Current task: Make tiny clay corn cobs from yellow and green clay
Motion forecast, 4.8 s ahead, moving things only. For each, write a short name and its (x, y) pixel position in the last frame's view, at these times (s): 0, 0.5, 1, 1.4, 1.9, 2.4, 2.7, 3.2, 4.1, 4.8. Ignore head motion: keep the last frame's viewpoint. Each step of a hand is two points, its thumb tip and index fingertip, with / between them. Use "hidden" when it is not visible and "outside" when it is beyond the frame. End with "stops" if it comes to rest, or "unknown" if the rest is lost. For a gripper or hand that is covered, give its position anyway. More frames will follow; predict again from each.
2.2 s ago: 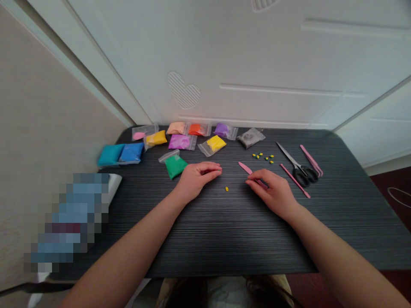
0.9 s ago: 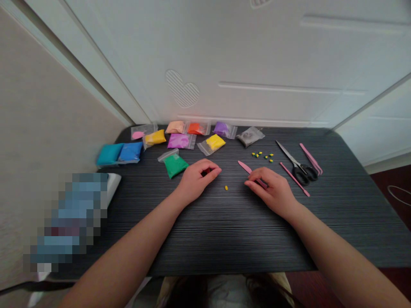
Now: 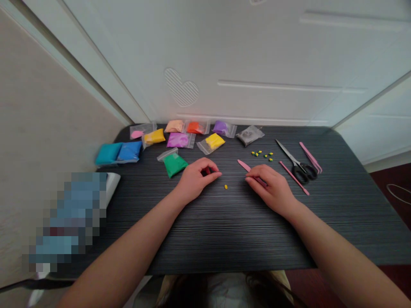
small green clay piece: hidden hidden (235, 176) (237, 178) (237, 180) (235, 184) (238, 177) (237, 179) hidden (237, 179)
left hand: (222, 174)/(218, 173) (220, 172)/(221, 170) (220, 174)/(226, 170) (220, 174)/(224, 169) stops
right hand: (250, 182)/(247, 180) (249, 181)/(243, 177) (240, 183)/(236, 177) (245, 185)/(238, 180) (244, 188)/(237, 182) (243, 190)/(236, 186) (246, 186)/(239, 179) (247, 187)/(238, 182) (245, 191)/(235, 185) (246, 189)/(237, 182)

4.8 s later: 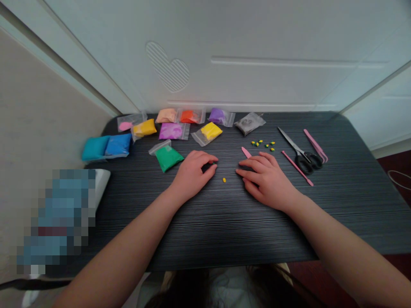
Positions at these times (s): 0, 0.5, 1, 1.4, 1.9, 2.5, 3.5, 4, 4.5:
right hand: (246, 182)/(236, 174) (245, 185)/(233, 178) (250, 175)/(240, 166) (250, 175)/(241, 169) (245, 183)/(236, 175) (246, 184)/(236, 175) (247, 180)/(239, 173) (244, 183)/(235, 174) (242, 187)/(233, 176)

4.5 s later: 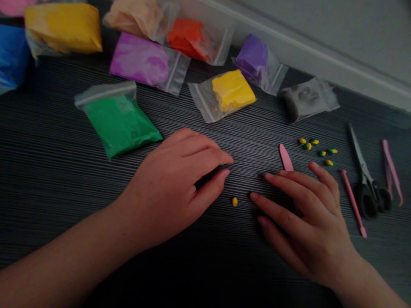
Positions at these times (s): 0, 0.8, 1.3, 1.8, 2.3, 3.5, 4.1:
small green clay piece: (250, 194) (255, 185) (256, 188) (256, 188) (256, 189) (254, 185) (253, 189)
right hand: (263, 220)/(255, 199) (266, 216)/(259, 191) (267, 213)/(264, 188) (268, 215)/(262, 195) (269, 214)/(264, 197) (263, 218)/(258, 192) (265, 217)/(259, 196)

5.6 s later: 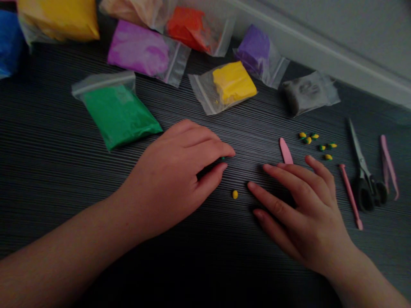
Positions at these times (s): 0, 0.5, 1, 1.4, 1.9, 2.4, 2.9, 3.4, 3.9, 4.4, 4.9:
small green clay piece: (247, 184) (249, 183) (242, 192) (251, 180) (259, 172) (255, 178) (255, 179) (254, 178) (250, 177) (244, 185) (247, 180)
right hand: (260, 213)/(252, 188) (260, 214)/(254, 188) (258, 216)/(247, 196) (260, 212)/(256, 185) (262, 207)/(262, 175) (264, 209)/(262, 184) (264, 208)/(260, 185) (262, 212)/(260, 181) (258, 214)/(254, 183) (257, 220)/(249, 189) (259, 219)/(252, 186)

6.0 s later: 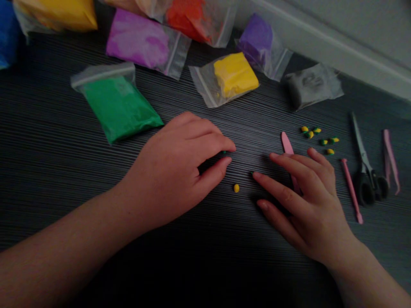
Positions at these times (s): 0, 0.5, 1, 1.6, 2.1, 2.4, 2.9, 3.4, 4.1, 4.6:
small green clay piece: (252, 174) (250, 174) (259, 177) (255, 177) (253, 178) (254, 178) (255, 178) (268, 187) hidden hidden
right hand: (263, 204)/(257, 178) (262, 202)/(255, 178) (269, 201)/(262, 180) (271, 201)/(262, 182) (265, 202)/(257, 183) (266, 201)/(258, 184) (267, 201)/(258, 186) (274, 199)/(272, 188) unknown

